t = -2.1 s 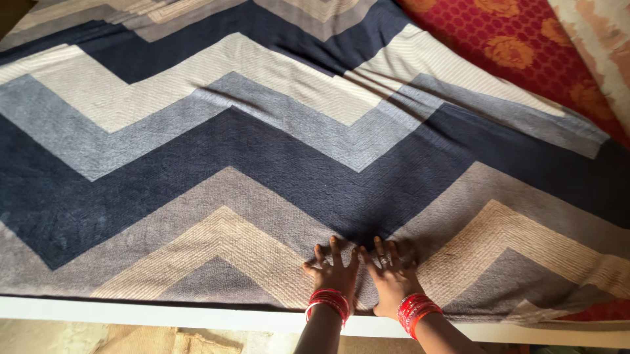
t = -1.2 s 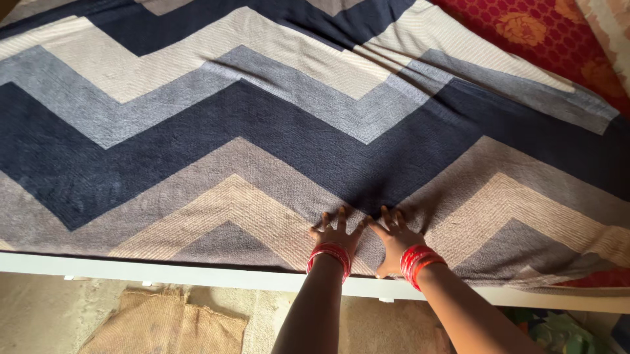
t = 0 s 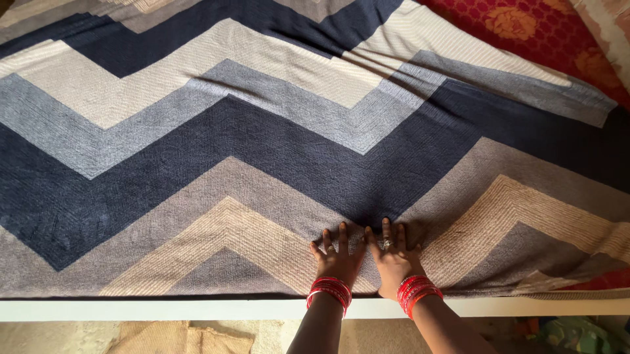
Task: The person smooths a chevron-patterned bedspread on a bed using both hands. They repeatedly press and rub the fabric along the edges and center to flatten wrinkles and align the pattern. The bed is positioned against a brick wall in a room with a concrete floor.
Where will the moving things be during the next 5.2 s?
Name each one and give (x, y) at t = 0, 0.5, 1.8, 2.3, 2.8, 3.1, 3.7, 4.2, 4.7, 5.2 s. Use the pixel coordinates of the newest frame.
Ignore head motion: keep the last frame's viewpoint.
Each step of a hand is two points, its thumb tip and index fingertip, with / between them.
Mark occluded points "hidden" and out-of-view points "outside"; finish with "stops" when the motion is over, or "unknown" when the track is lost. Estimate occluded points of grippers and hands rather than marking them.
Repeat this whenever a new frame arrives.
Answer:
left hand: (353, 268)/(364, 235) (364, 296)/(367, 231) (396, 252)/(393, 220) (392, 253)/(390, 220) (392, 253)/(389, 220) (392, 260)/(390, 223) (401, 287)/(395, 220) (470, 277)/(451, 226) (463, 238)/(453, 229) (480, 245)/(473, 241)
right hand: (388, 283)/(369, 225) (395, 289)/(369, 230) (420, 280)/(403, 218) (411, 268)/(402, 219) (413, 269)/(399, 219) (407, 273)/(400, 220) (433, 285)/(405, 232) (471, 270)/(452, 239) (483, 262)/(464, 229) (506, 257)/(508, 245)

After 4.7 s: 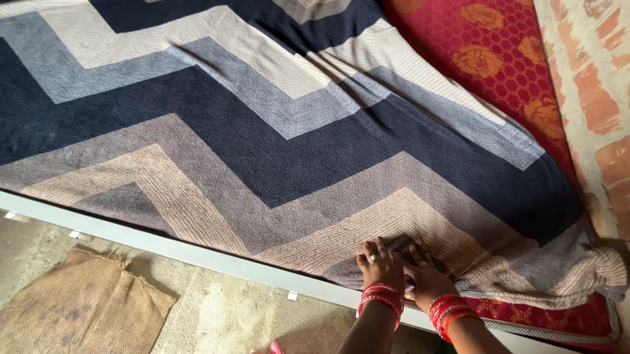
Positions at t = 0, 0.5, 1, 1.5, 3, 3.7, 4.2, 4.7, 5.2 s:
chevron-patterned bedspread: (258, 133) (259, 133) (256, 134) (263, 136) (275, 139) (280, 140) (278, 125) (300, 124) (321, 115)
left hand: (396, 265)/(391, 254) (408, 274)/(404, 269) (412, 291)/(409, 289) (408, 268)/(405, 264) (401, 286)/(415, 243) (414, 293)/(423, 246) (424, 270)/(434, 254) (409, 274)/(427, 253) (403, 267)/(421, 249)
right hand: (407, 292)/(395, 254) (432, 292)/(438, 282) (445, 312)/(447, 302) (462, 298)/(458, 300) (457, 303)/(437, 257) (455, 300)/(443, 254) (472, 302)/(474, 264) (477, 280)/(474, 258) (457, 293)/(483, 248)

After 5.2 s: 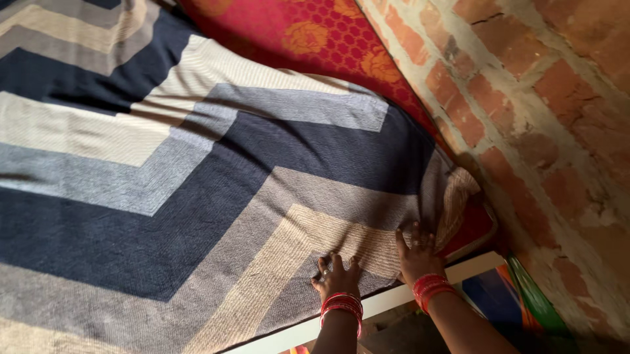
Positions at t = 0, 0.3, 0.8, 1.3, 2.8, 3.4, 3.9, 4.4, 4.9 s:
chevron-patterned bedspread: (192, 187) (196, 187) (213, 181) (218, 180) (300, 176) (332, 155) (346, 161) (361, 161) (356, 158)
left hand: (346, 285)/(353, 257) (359, 288)/(351, 259) (350, 301)/(348, 264) (361, 293)/(352, 247) (422, 217)/(437, 198) (439, 195)/(443, 184) (425, 173)/(424, 171) (426, 186)/(441, 182) (434, 202)/(437, 188)
right hand: (397, 277)/(397, 228) (393, 280)/(403, 223) (393, 285)/(399, 228) (395, 285)/(400, 226) (452, 236)/(456, 240) (461, 226)/(459, 218) (455, 233)/(452, 230) (440, 232)/(470, 226) (443, 228)/(462, 232)

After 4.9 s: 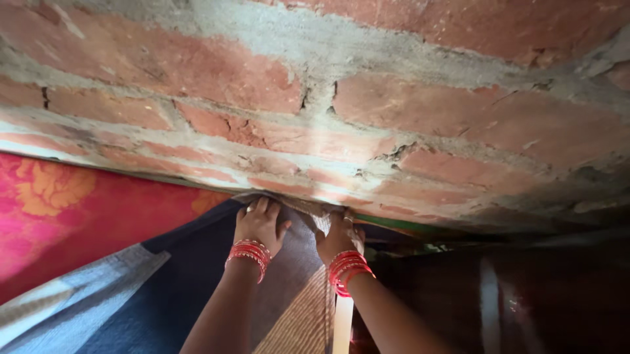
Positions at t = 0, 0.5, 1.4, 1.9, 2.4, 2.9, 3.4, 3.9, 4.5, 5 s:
chevron-patterned bedspread: (172, 290) (186, 281) (201, 273) (198, 263) (201, 263) (200, 261) (196, 270) (172, 279) (182, 288) (148, 291)
left hand: (287, 224)/(276, 205) (288, 224)/(273, 206) (292, 219)/(275, 203) (286, 217)/(274, 206) (300, 208)/(275, 212) (274, 219)/(264, 205) (285, 223)/(258, 203) (251, 218)/(244, 190) (152, 265)/(142, 252) (112, 207)/(112, 207)
right hand: (319, 233)/(334, 212) (309, 236)/(324, 214) (304, 217)/(317, 205) (312, 216)/(315, 214) (310, 214)/(314, 209) (289, 234)/(279, 209) (278, 225)/(284, 203) (266, 231)/(259, 211) (251, 289)/(229, 211) (239, 274)/(220, 197)

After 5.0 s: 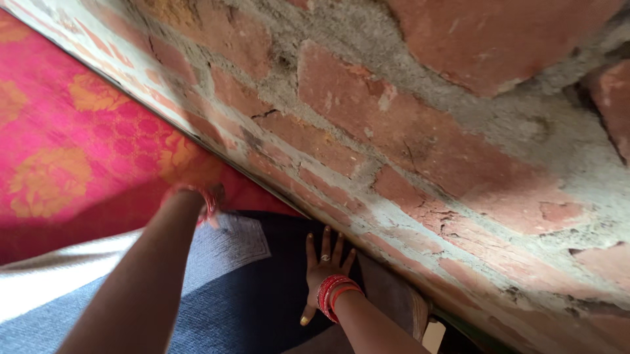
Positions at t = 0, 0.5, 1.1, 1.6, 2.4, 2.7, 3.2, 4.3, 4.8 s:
chevron-patterned bedspread: (212, 295) (220, 286) (212, 286) (227, 277) (191, 247) (185, 251) (175, 254) (207, 249) (210, 252)
left hand: (215, 200)/(213, 199) (218, 218)/(218, 211) (219, 209)/(218, 212) (231, 184)/(230, 186) (267, 160)/(257, 152) (282, 178)/(272, 169) (296, 204)/(266, 172) (287, 206)/(264, 177) (274, 201)/(269, 182)
right hand: (303, 322)/(312, 234) (306, 313)/(316, 227) (306, 316)/(320, 230) (308, 317)/(321, 230) (313, 312)/(330, 234) (312, 314)/(329, 230) (311, 304)/(327, 223) (279, 230)/(301, 200) (281, 217)/(302, 203)

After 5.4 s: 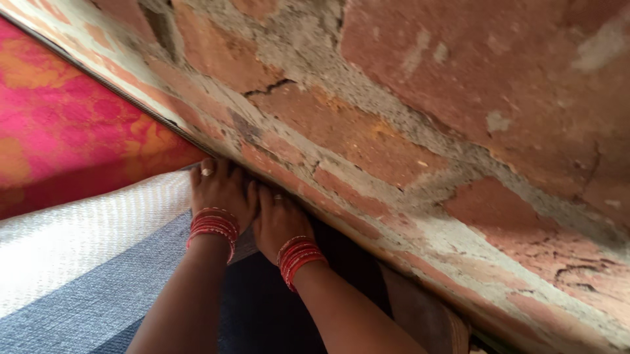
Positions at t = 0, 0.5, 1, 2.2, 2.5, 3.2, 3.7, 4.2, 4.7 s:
chevron-patterned bedspread: (157, 270) (119, 284) (13, 352) outside outside outside outside outside outside
left hand: (256, 184)/(239, 168) (237, 186)/(219, 160) (74, 270)/outside outside outside outside outside outside outside
right hand: (260, 221)/(264, 190) (256, 211)/(266, 190) (260, 224)/(264, 199) outside outside outside outside outside outside

